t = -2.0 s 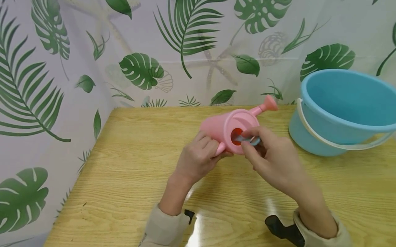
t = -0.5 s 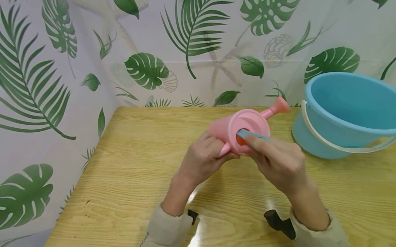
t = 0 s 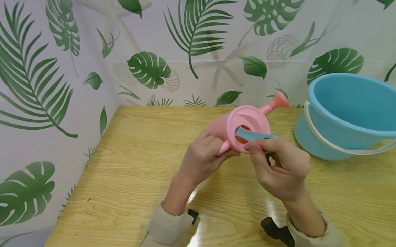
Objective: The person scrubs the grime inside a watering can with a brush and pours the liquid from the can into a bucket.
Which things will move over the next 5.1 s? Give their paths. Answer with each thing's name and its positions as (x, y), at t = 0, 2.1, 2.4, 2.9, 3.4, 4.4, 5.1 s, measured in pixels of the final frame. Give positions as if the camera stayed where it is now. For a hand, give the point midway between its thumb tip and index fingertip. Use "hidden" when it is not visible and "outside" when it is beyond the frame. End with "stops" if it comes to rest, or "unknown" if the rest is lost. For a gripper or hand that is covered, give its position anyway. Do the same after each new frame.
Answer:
pink watering can: (238, 127) (245, 135) (243, 134) (240, 134) (237, 135) (239, 134) (243, 137)
blue scrub brush: (249, 135) (257, 139) (257, 135) (256, 135) (250, 150) (253, 144) (254, 145)
left hand: (233, 153) (240, 158) (238, 157) (235, 155) (232, 155) (233, 155) (237, 157)
right hand: (255, 145) (272, 143) (273, 126) (264, 135) (253, 149) (263, 146) (262, 148)

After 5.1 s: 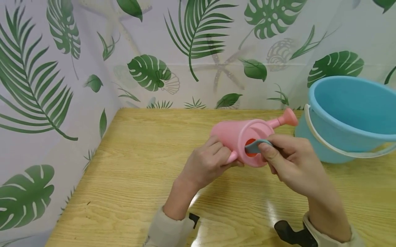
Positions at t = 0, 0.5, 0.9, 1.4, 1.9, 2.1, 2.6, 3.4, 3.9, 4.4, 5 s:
pink watering can: (243, 139) (242, 139) (242, 139) (244, 140) (242, 139) (244, 140) (240, 137) (233, 130) (234, 127) (235, 131) (238, 133)
blue scrub brush: (254, 148) (255, 150) (255, 151) (261, 150) (257, 149) (256, 145) (254, 145) (247, 142) (250, 134) (248, 135) (252, 136)
left hand: (237, 159) (236, 159) (236, 160) (238, 161) (237, 160) (238, 161) (233, 158) (229, 151) stops
right hand: (263, 151) (264, 151) (263, 153) (272, 151) (267, 150) (265, 147) (259, 147) (258, 145) (263, 137) stops

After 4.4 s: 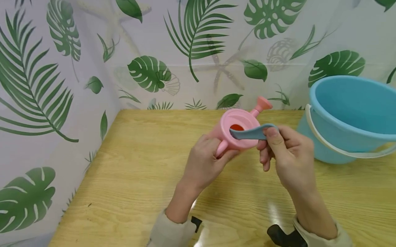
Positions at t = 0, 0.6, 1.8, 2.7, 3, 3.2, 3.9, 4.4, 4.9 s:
pink watering can: (235, 131) (239, 133) (238, 141) (239, 137) (240, 136) stops
blue scrub brush: (248, 134) (252, 136) (253, 137) (254, 135) (253, 130) (253, 129) (255, 131) (259, 135) (256, 130)
left hand: (231, 154) (232, 152) (233, 158) (238, 156) stops
right hand: (264, 135) (266, 135) (255, 129) (260, 138) (252, 129) (253, 131) (256, 130) (268, 137) (259, 128)

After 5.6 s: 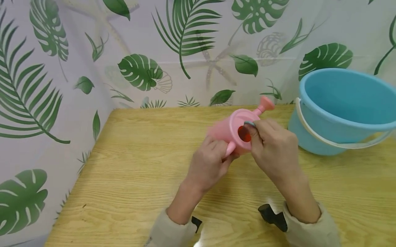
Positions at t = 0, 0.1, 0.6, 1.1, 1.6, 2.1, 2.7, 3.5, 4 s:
pink watering can: (235, 132) (236, 131) (234, 128) (233, 127) stops

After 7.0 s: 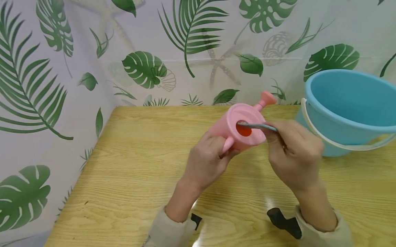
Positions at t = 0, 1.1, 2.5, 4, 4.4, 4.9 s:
pink watering can: (238, 128) (241, 133) (245, 133) (237, 131) (237, 132) (233, 128)
blue scrub brush: (254, 126) (252, 135) (254, 130) (257, 139) (256, 137) (257, 130)
right hand: (263, 128) (262, 135) (262, 125) (264, 135) (262, 142) (270, 134)

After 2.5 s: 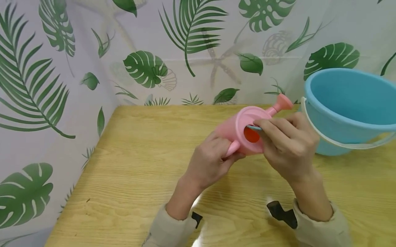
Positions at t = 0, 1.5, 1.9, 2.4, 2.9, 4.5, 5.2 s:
pink watering can: (244, 131) (237, 129) (237, 130) (233, 126) (234, 124) (235, 124) (231, 124)
blue scrub brush: (254, 128) (256, 137) (255, 135) (256, 128) (249, 132) (250, 129) (257, 127)
left hand: (241, 153) (236, 151) (235, 152) (233, 149) stops
right hand: (261, 123) (264, 132) (261, 140) (270, 132) (262, 137) (262, 130) (267, 128)

